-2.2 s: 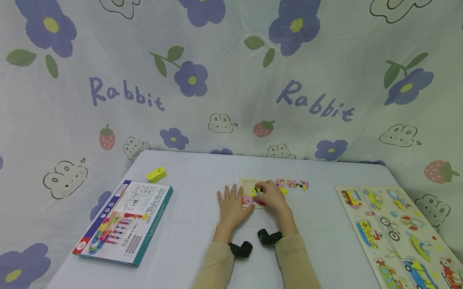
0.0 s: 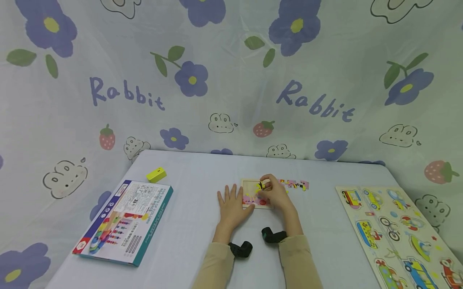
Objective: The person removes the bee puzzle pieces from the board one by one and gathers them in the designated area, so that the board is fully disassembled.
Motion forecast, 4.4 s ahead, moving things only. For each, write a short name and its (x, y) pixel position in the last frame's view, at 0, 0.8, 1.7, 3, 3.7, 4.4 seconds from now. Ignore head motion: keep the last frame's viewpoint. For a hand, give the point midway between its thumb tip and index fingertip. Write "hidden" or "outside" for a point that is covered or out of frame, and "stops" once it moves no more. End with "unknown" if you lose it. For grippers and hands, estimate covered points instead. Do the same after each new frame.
yellow and black striped bee puzzle piece: (261, 186) (283, 184) (294, 190) hidden hidden (294, 190)
right hand: (256, 188) (281, 183) (294, 191) (286, 183) (266, 186) (261, 194)

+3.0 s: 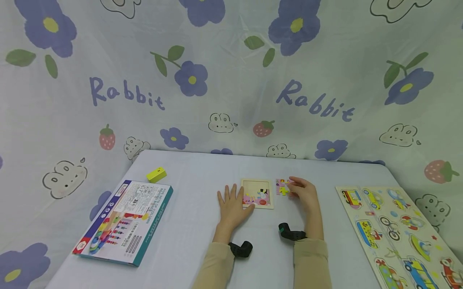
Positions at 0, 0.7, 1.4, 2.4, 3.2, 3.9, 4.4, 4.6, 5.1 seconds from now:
pink puzzle piece with black and white wing: (265, 193) (265, 193) (264, 192) (264, 191) (264, 191) (269, 185) (287, 183) (296, 184) (305, 187)
right hand: (286, 183) (266, 185) (261, 193) (261, 190) (262, 189) (268, 185) (287, 182) (296, 183) (308, 188)

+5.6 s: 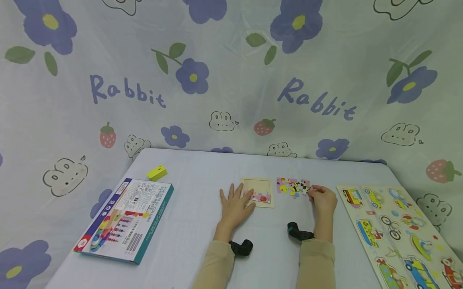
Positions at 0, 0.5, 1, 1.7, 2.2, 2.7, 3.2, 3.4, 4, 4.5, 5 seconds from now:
pink flower corner puzzle piece: (248, 197) (248, 197) (248, 197) (248, 197) (248, 196) (248, 194) (248, 194) (249, 193) (267, 191) (281, 194) (282, 196)
right hand: (309, 190) (309, 188) (282, 181) (247, 194) (244, 197) (244, 196) (244, 196) (245, 195) (264, 190) (279, 196) (282, 197)

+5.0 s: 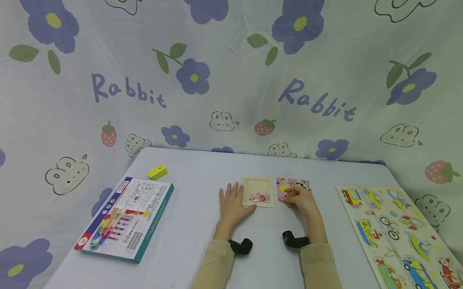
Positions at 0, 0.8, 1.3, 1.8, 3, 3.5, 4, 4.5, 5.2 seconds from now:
pink patterned edge puzzle piece: (256, 197) (256, 197) (256, 197) (256, 197) (257, 195) (282, 190) (293, 195) stops
right hand: (282, 197) (281, 194) (266, 187) (254, 194) (256, 196) (280, 192) (294, 194) (296, 198) (295, 194)

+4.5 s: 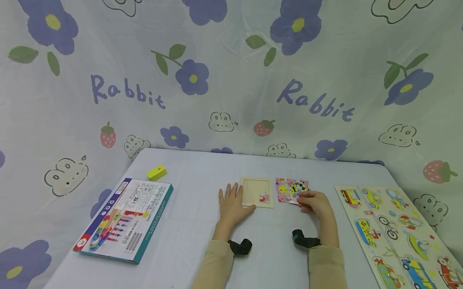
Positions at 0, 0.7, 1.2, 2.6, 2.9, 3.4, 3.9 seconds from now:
pink corner puzzle piece with red spot: (264, 197) (264, 197) (264, 197) (264, 198) (265, 198) (279, 194) (301, 196)
right hand: (295, 198) (294, 194) (281, 189) (260, 201) (261, 198) (276, 190) (299, 192)

